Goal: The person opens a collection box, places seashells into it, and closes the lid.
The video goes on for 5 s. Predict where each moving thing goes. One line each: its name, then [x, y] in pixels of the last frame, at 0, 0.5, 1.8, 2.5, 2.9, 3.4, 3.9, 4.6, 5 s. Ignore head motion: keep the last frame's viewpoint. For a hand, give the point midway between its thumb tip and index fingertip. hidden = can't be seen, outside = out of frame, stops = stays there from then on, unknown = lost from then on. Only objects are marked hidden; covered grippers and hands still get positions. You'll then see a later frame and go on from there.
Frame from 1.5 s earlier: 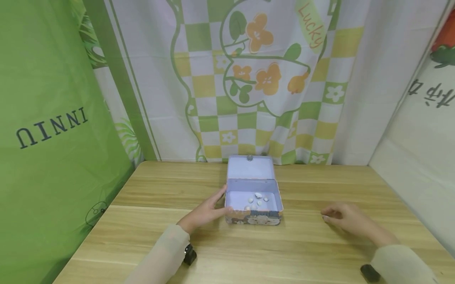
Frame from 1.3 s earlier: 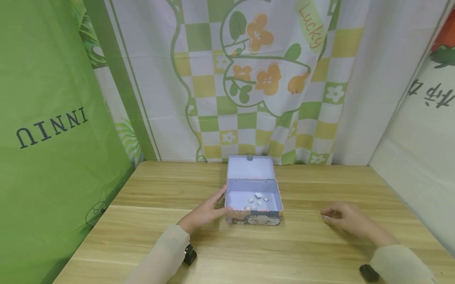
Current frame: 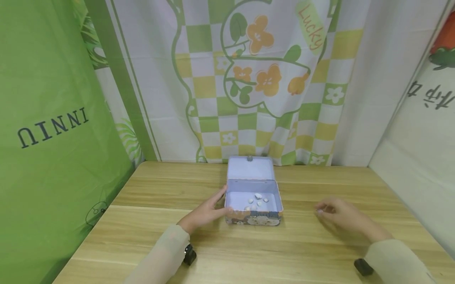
small gray-white seashell: [320, 211] [307, 198] [247, 193] [240, 196] [242, 203] stops
right hand: [319, 211] [307, 197] [251, 194] [244, 196] [245, 196] [253, 193] [271, 185] [282, 179] [280, 178]

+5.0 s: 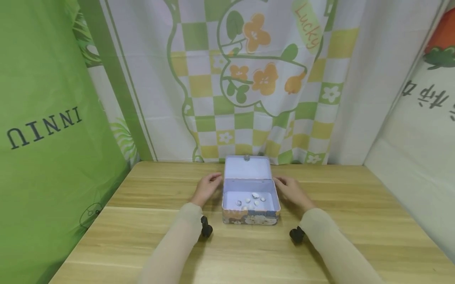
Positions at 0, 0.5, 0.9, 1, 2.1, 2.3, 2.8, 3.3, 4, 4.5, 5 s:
left hand: [226, 175] [227, 171] [229, 171] [229, 171] [229, 166] [229, 162] [229, 156] [229, 157] [229, 160] [228, 165] [228, 170]
right hand: [277, 177] [276, 174] [276, 174] [276, 174] [277, 173] [277, 174] [277, 175] [281, 175] [267, 175] [257, 174] [256, 181]

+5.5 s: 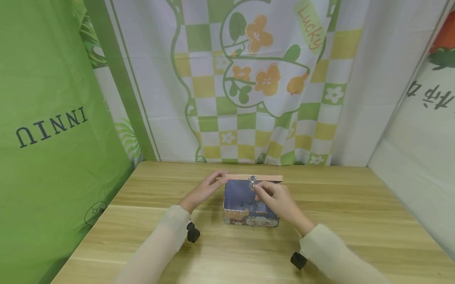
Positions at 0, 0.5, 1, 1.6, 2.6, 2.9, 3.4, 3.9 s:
left hand: [234, 175] [235, 184] [236, 192] [237, 200] stops
right hand: [258, 191] [258, 202] [258, 212] [257, 221] [255, 224] [255, 223] [255, 223] [262, 216]

